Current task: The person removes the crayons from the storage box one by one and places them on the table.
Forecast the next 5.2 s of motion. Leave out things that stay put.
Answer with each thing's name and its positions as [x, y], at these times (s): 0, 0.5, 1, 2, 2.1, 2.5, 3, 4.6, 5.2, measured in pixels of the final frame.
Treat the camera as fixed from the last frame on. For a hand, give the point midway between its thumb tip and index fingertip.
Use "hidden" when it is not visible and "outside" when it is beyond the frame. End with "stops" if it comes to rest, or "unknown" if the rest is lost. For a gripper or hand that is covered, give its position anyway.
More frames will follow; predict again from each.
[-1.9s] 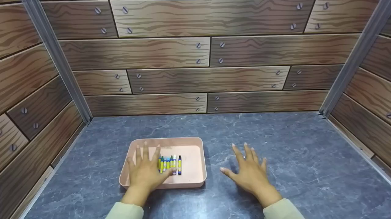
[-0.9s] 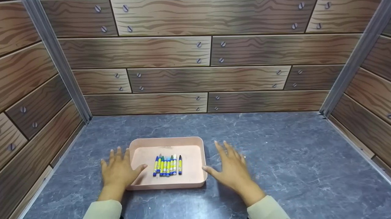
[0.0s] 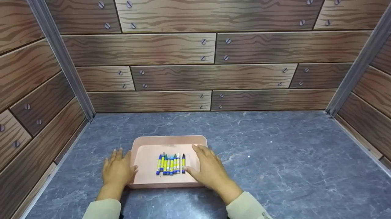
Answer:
pink plastic tray: [168, 162] [172, 164] [178, 169] [189, 176] stops
black crayon: [183, 164] [183, 164] [183, 164] [206, 180] [206, 181] [206, 181] [218, 170] [242, 181] [242, 182]
left hand: [141, 160] [143, 162] [147, 167] [155, 174] stops
right hand: [195, 157] [198, 159] [201, 164] [212, 175] [211, 176] [210, 177] [222, 166] [247, 179] [236, 158]

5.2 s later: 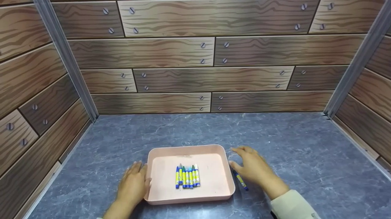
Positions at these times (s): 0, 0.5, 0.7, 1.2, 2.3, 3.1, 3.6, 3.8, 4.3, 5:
white crayon: [197, 176] [197, 176] [197, 176] [197, 176] [197, 175] [199, 175] [206, 164] [216, 159] [243, 165] [250, 178]
right hand: [234, 157] [214, 158] [209, 161] [204, 166] [204, 174] [206, 176] [213, 166] [222, 161] [247, 167] [255, 179]

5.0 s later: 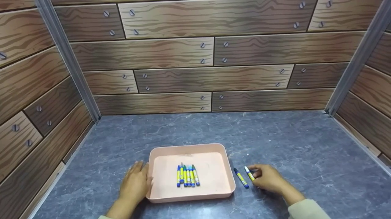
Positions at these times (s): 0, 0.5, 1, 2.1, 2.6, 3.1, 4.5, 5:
dark green crayon: [195, 175] [195, 175] [195, 175] [195, 175] [195, 175] [195, 175] [199, 173] [205, 158]
right hand: [256, 177] [256, 174] [250, 158] [226, 156] [208, 162] [202, 168] [204, 173] [212, 159]

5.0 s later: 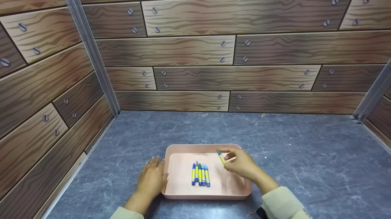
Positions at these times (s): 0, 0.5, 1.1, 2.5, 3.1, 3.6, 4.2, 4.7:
dark green crayon: [222, 159] [253, 156] [276, 174] [279, 183] stops
right hand: [228, 160] [256, 157] [279, 175] [279, 158] [270, 152] [247, 152] [225, 158] [214, 165]

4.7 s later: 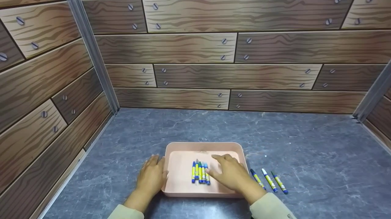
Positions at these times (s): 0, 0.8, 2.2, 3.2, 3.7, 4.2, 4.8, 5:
light blue crayon: [207, 174] [207, 173] [218, 159] [284, 171] [287, 180] [289, 184] stops
right hand: [215, 163] [212, 173] [226, 162] [288, 172] [292, 182] [292, 175] [273, 152] [266, 151]

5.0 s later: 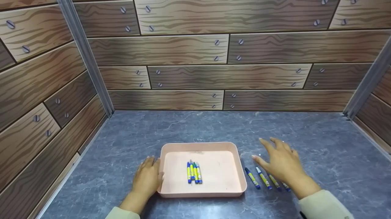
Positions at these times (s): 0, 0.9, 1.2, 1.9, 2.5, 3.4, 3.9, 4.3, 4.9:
gray crayon: [199, 173] [199, 173] [199, 173] [199, 172] [201, 172] [203, 167] [239, 157] [265, 160] [290, 177]
right hand: [260, 149] [218, 155] [210, 160] [205, 169] [206, 173] [210, 168] [243, 157] [268, 161] [293, 177]

